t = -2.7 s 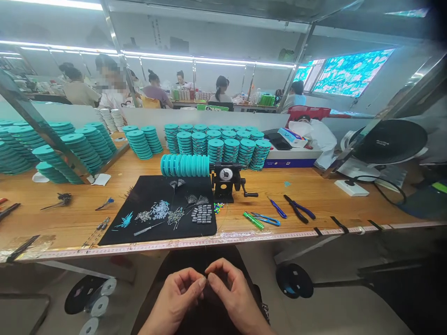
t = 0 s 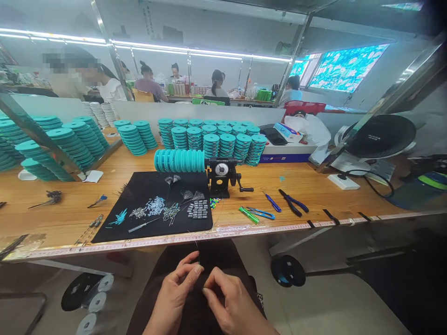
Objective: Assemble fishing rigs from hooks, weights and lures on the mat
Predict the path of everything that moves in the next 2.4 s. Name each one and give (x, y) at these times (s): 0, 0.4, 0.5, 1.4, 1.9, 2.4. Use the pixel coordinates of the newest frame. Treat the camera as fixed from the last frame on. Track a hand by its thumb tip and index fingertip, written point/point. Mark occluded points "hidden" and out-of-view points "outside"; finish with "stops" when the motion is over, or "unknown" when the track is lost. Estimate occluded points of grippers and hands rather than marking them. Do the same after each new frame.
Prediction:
thin fishing line rig with small beads: (200, 267) (203, 269) (206, 273) (211, 283) (212, 283) (209, 280)
left hand: (201, 266)/(199, 285) (202, 267)/(204, 281) (205, 272)/(206, 288) (186, 286)/(188, 283) (213, 283)/(206, 297) (210, 280)/(201, 298)
right hand: (209, 291)/(210, 299) (210, 285)/(210, 293) (210, 277)/(210, 284) (214, 281)/(215, 285) (213, 282)/(214, 285) (210, 280)/(211, 281)

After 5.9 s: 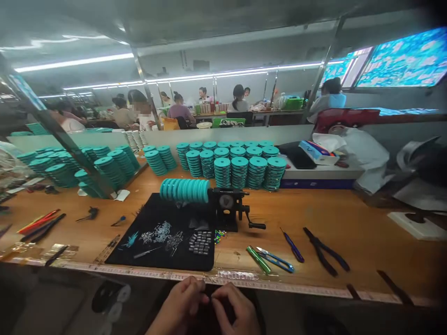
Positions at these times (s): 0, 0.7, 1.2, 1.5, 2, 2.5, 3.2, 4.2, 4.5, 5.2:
thin fishing line rig with small beads: (209, 295) (211, 289) (202, 278) (207, 273) (205, 276) (202, 284) (201, 275) (203, 285) (201, 276) (205, 281)
left hand: (208, 276)/(206, 290) (209, 287)/(203, 303) (201, 286)/(205, 294) (202, 287)/(214, 291) (201, 279)/(204, 288) (200, 281)/(201, 288) (199, 280)/(197, 290) (200, 282)/(198, 291) (197, 283)/(201, 292) (202, 282)/(197, 293)

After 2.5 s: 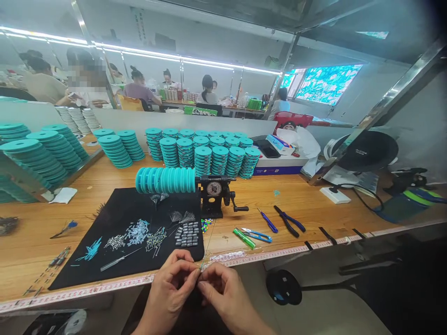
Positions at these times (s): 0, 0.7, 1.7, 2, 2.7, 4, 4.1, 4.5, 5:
right hand: (198, 282)/(200, 285) (200, 246)/(200, 249) (203, 285)/(204, 291) (202, 259)/(198, 264) (209, 274)/(208, 275) (205, 279)/(203, 275) (202, 281)/(201, 278) (210, 267)/(202, 271) (217, 252)/(214, 257)

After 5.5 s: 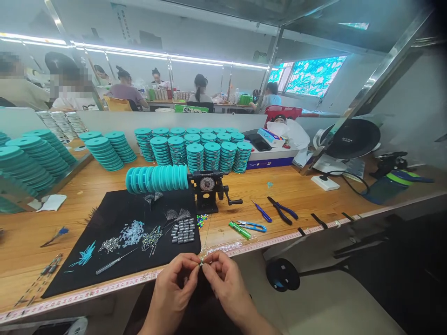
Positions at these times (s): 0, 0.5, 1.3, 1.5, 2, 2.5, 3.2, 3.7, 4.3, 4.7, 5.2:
left hand: (197, 267)/(198, 275) (196, 260)/(200, 272) (200, 268)/(200, 276) (200, 270)/(206, 269) (202, 266)/(205, 269) (203, 261)/(203, 269) (199, 262)/(200, 267) (199, 263)/(200, 267) (196, 263)/(199, 265) (198, 264)/(201, 269) (199, 264)/(201, 270)
right hand: (202, 264)/(202, 267) (203, 257)/(204, 264) (207, 280)/(203, 284) (205, 268)/(198, 273) (204, 250)/(201, 255) (204, 247)/(200, 248) (201, 255)/(202, 259) (199, 255)/(200, 261) (200, 259)/(200, 267) (203, 254)/(202, 260) (201, 257)/(202, 263)

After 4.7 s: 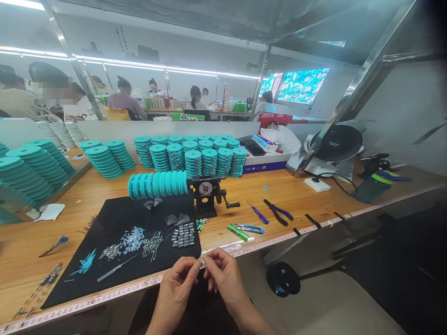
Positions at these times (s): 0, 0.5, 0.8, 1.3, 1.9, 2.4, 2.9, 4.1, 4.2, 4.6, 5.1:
thin fishing line rig with small beads: (202, 262) (202, 264) (203, 265) (199, 260) (195, 283) (193, 303) (209, 257) (212, 253) (212, 254) (212, 253) (210, 263)
left hand: (200, 265)/(203, 271) (201, 266)/(203, 272) (201, 267)/(204, 267) (200, 262)/(200, 268) (192, 283)/(191, 290) (192, 306)/(190, 321) (202, 261)/(206, 266) (204, 257)/(206, 266) (204, 257)/(206, 265) (203, 258)/(206, 266) (205, 265)/(204, 275)
right hand: (204, 255)/(204, 262) (202, 258)/(203, 265) (205, 263)/(203, 267) (206, 259)/(200, 260) (209, 276)/(207, 278) (196, 299)/(195, 302) (234, 253)/(231, 258) (246, 249)/(243, 252) (246, 248)/(243, 252) (248, 248)/(244, 250) (253, 252)/(249, 253)

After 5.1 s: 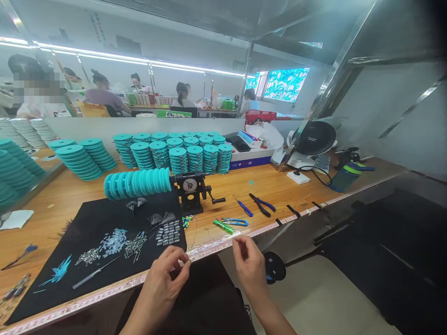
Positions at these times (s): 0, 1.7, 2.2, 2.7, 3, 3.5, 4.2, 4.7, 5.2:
thin fishing line rig with small beads: (194, 257) hidden hidden hidden (171, 330) (177, 314) (175, 298) (167, 293) (185, 277)

